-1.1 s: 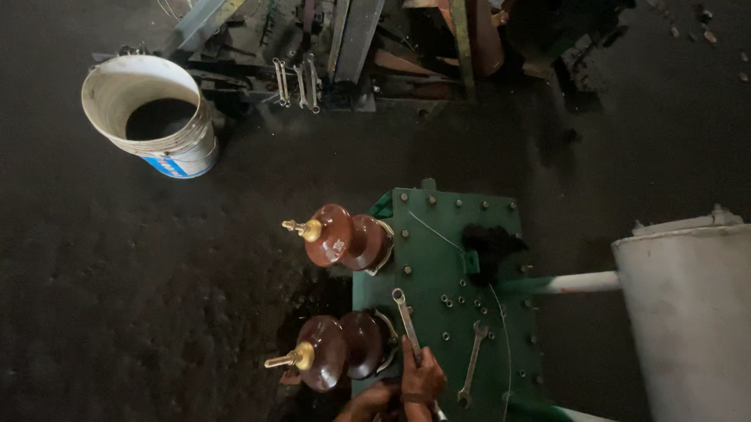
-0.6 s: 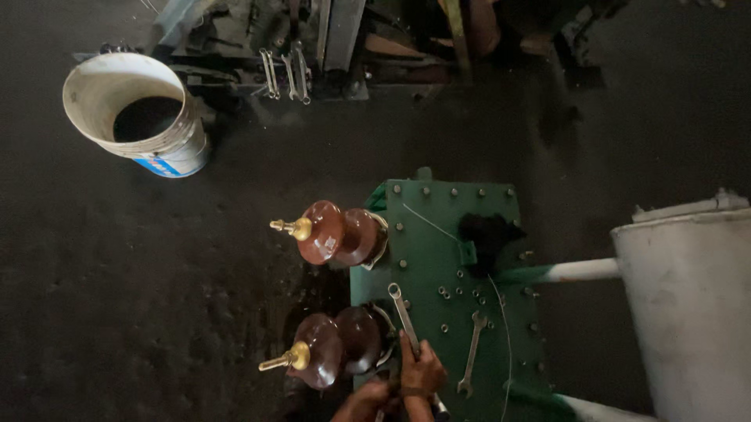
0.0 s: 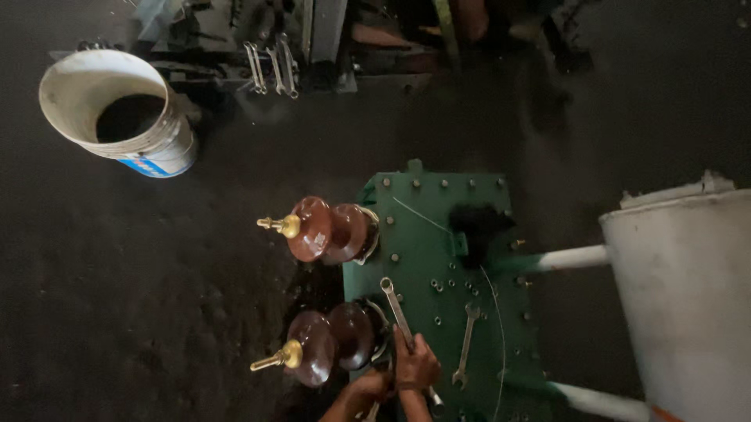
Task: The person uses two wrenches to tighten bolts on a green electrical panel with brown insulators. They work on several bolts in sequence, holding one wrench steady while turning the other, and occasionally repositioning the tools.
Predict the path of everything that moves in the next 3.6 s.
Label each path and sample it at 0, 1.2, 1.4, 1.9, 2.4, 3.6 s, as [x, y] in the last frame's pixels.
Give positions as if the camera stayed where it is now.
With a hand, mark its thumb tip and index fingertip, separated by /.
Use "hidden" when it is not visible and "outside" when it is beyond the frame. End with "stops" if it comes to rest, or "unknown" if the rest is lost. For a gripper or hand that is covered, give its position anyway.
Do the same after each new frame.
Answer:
long silver ring wrench: [411, 345] [413, 343] [415, 340] [413, 345] [448, 368] outside
short open-end wrench: [377, 402] [382, 401] [385, 398] [377, 408] [374, 372] [356, 408]
left hand: [402, 369]/[408, 377] [392, 370]/[401, 374] [403, 369]/[409, 377] [402, 390]/[407, 385] [392, 367]/[388, 365] [369, 403]/[370, 390]
right hand: [398, 328]/[412, 349] [400, 324]/[413, 346] [401, 327]/[415, 344] [401, 332]/[416, 356] [448, 363]/[448, 387] outside

